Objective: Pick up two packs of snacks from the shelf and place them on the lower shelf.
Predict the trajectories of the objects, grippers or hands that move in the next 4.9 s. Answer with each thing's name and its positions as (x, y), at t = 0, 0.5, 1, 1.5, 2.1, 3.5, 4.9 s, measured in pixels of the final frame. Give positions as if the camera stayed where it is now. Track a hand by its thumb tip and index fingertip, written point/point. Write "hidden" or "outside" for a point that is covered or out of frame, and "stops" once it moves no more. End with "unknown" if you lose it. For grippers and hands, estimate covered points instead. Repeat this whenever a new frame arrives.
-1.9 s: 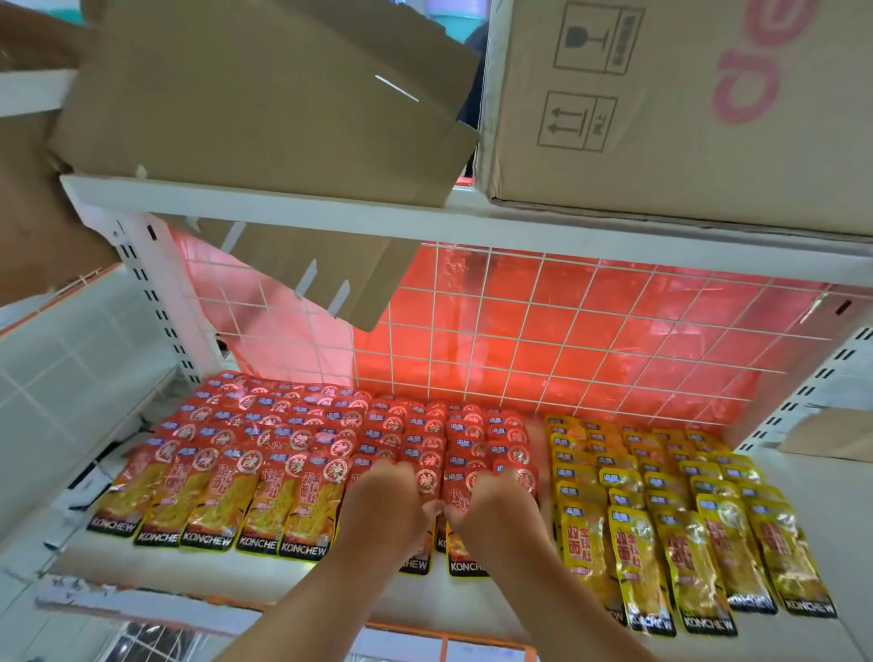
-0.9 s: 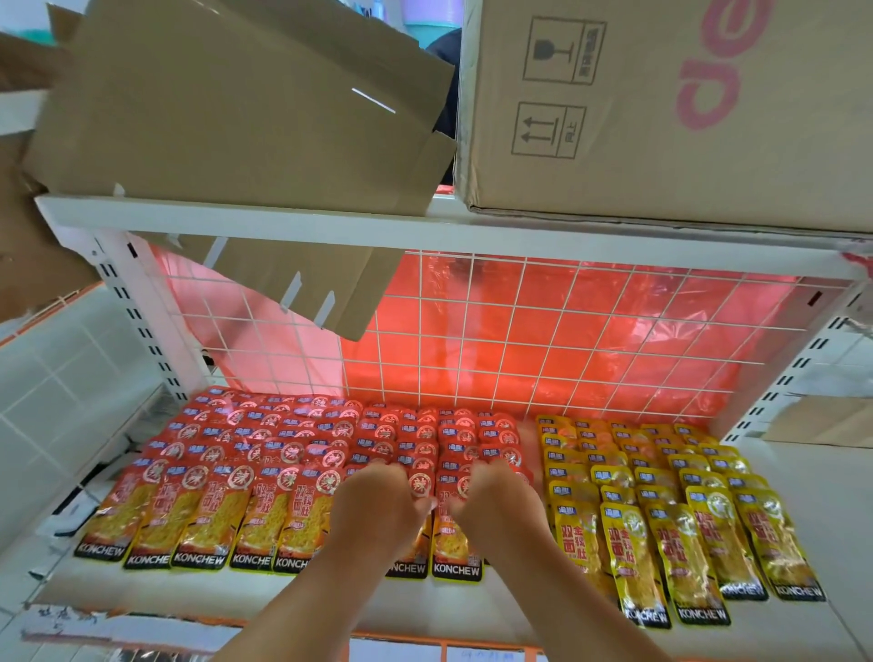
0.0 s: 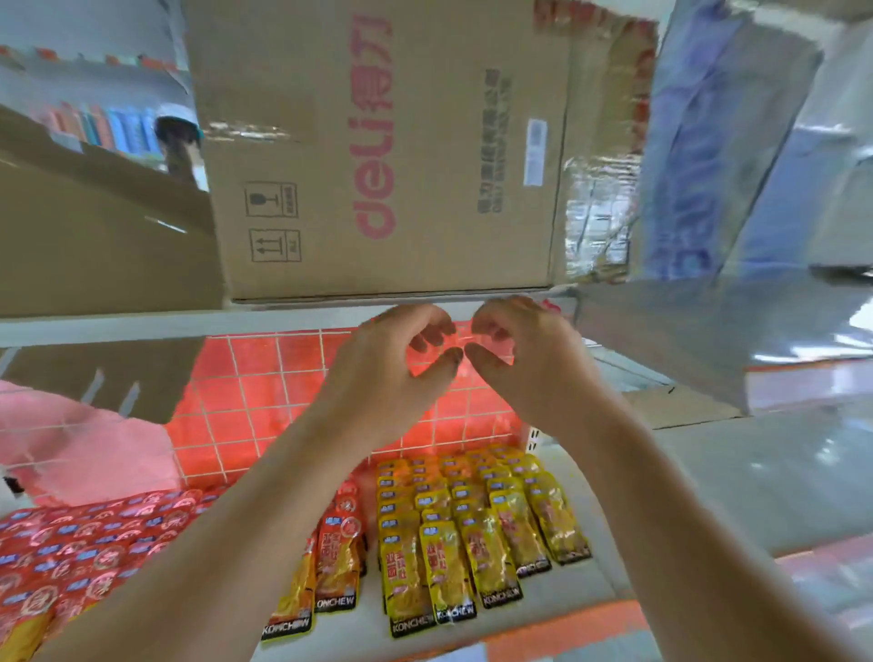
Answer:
left hand: (455, 357)/(452, 343) outside outside outside outside outside outside
right hand: (469, 351)/(471, 337) outside outside outside outside outside outside

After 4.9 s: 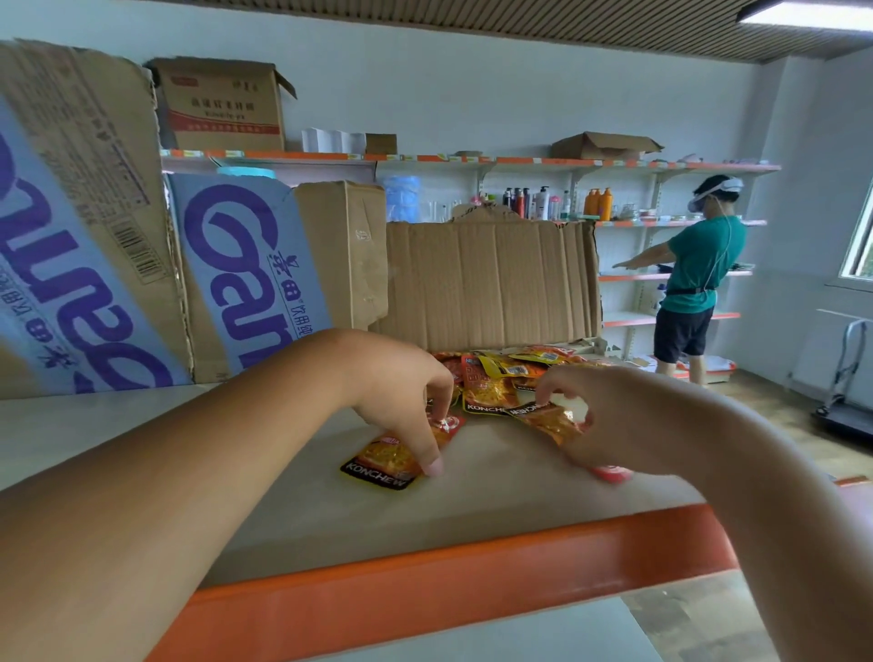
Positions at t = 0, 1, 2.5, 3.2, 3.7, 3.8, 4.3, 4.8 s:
red Konchew snack pack: (401, 452) (398, 443) outside hidden hidden hidden outside outside
red Konchew snack pack: (570, 434) (575, 435) hidden hidden hidden hidden outside outside
left hand: (444, 477)/(440, 419) (425, 464)/(416, 420) outside unknown
right hand: (570, 452)/(535, 406) (546, 445)/(566, 421) outside unknown

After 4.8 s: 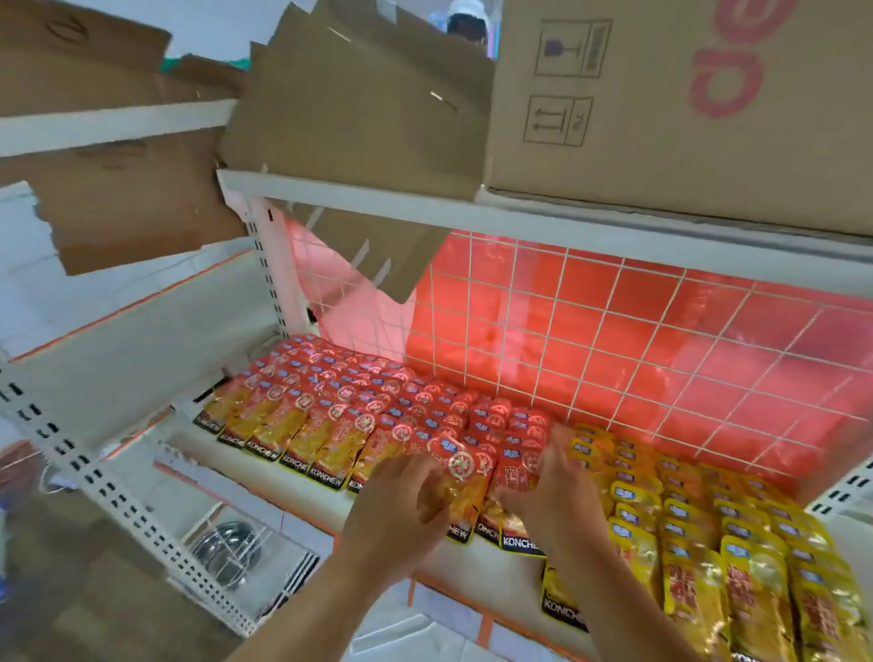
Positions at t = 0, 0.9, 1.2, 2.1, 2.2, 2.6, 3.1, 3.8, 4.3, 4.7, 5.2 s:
red Konchew snack pack: (518, 498) (500, 507) (505, 496) (495, 522) (497, 523) (497, 523) (497, 523) (498, 528) (499, 524) (499, 516) (499, 512)
left hand: (448, 509)/(447, 477) (435, 524)/(435, 488) (436, 525)/(433, 488) (434, 518)/(431, 486) stops
right hand: (497, 490)/(532, 459) (491, 480)/(534, 459) (496, 472)/(527, 461) (480, 483)/(519, 478) (512, 466)/(532, 462) (553, 472)/(542, 462) (563, 465)/(550, 458) (491, 572)/(499, 531) (465, 562)/(485, 515) (467, 558)/(486, 506) (466, 557)/(487, 500)

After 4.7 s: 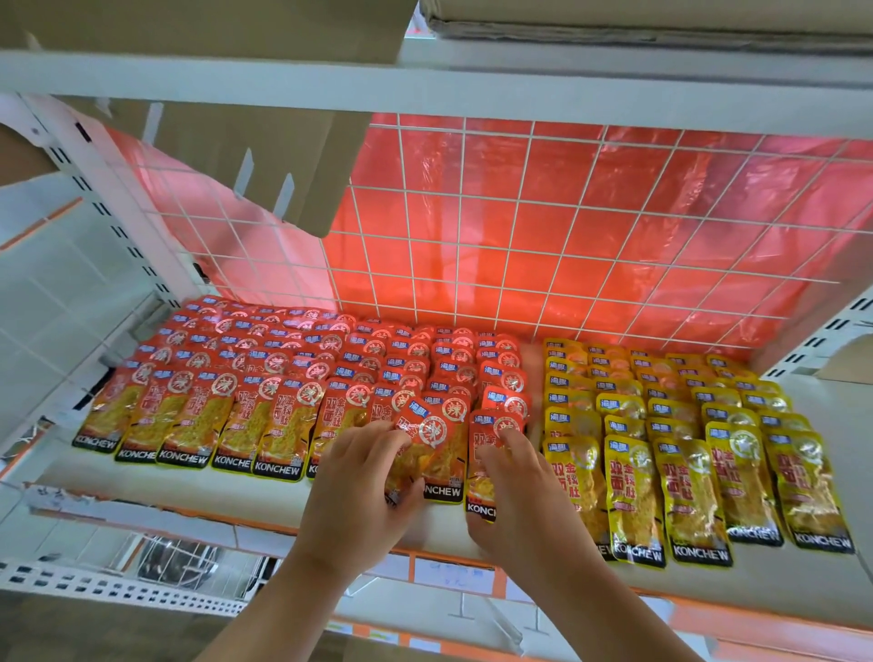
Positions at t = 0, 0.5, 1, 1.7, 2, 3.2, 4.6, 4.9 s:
red Konchew snack pack: (413, 445) (414, 444) (414, 444) (415, 445) (415, 445) (297, 423) (59, 412) (33, 432)
left hand: (418, 482)/(405, 446) (418, 481)/(405, 445) (417, 483)/(404, 445) (418, 486)/(404, 445) (418, 485)/(404, 445) (327, 458)/(310, 424) (113, 424)/(99, 402) (178, 399)/(179, 365)
right hand: (464, 516)/(473, 455) (463, 514)/(473, 450) (466, 526)/(480, 461) (466, 501)/(472, 447) (473, 495)/(480, 443) (393, 489)/(391, 444) (270, 513)/(258, 472) (302, 456)/(304, 418)

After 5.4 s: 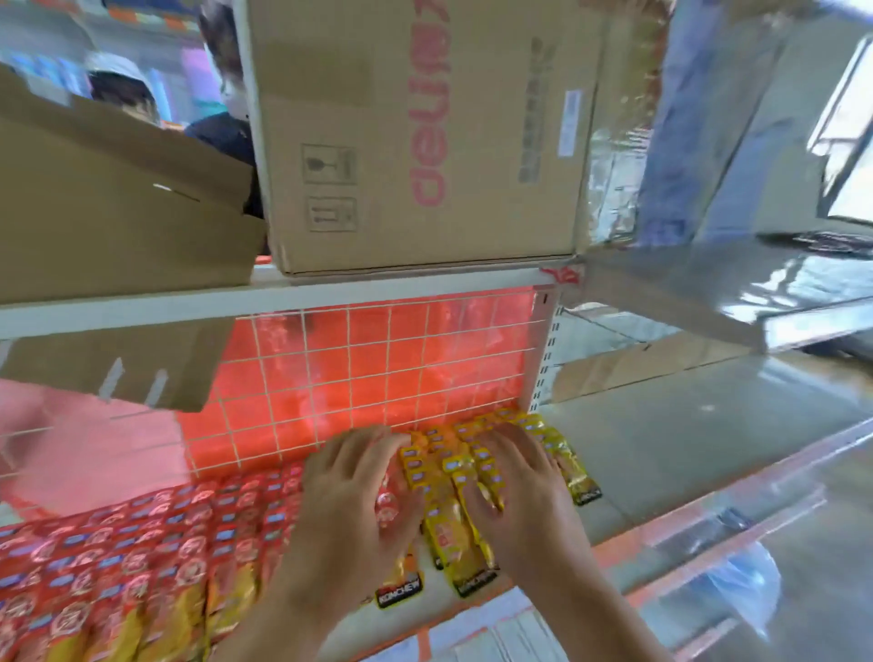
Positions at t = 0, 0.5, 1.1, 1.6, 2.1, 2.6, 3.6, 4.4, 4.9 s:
left hand: (416, 489)/(409, 443) outside outside outside outside (856, 255)/(841, 249) (842, 260)/(824, 249) outside/(861, 245) outside
right hand: (468, 481)/(473, 441) outside outside outside outside outside/(868, 253) outside outside outside

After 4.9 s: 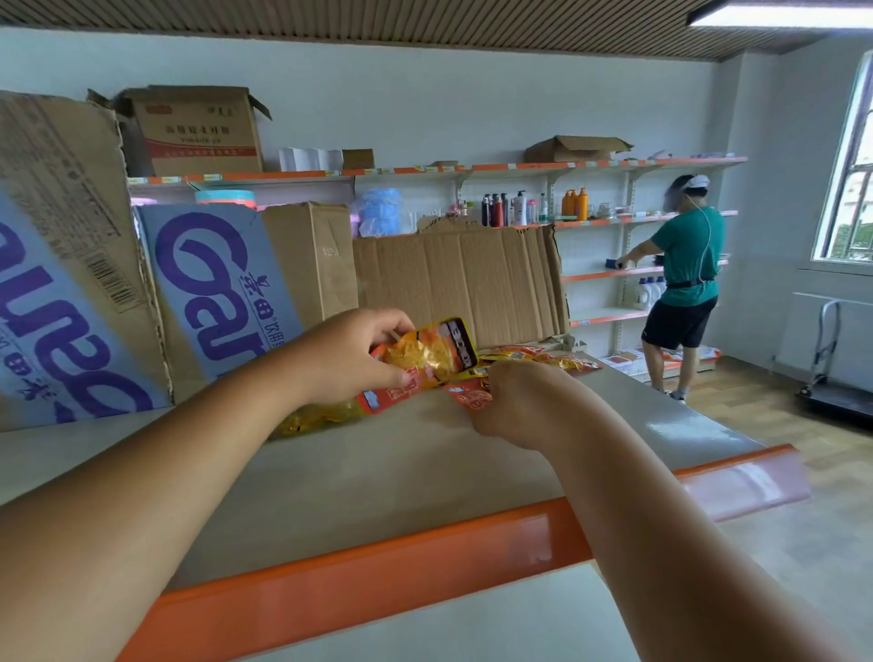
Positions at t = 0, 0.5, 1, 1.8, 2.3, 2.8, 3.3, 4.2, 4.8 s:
red Konchew snack pack: (416, 364) (352, 442) (343, 444) (158, 500) outside hidden hidden hidden outside
red Konchew snack pack: (473, 394) (452, 407) (450, 412) (385, 462) outside hidden hidden outside outside
left hand: (410, 381)/(420, 357) (393, 428)/(415, 422) (380, 462)/(363, 431) (169, 515)/(235, 451) outside unknown
right hand: (476, 417)/(499, 407) (458, 421)/(476, 409) (464, 422)/(476, 410) (393, 488)/(354, 439) outside unknown

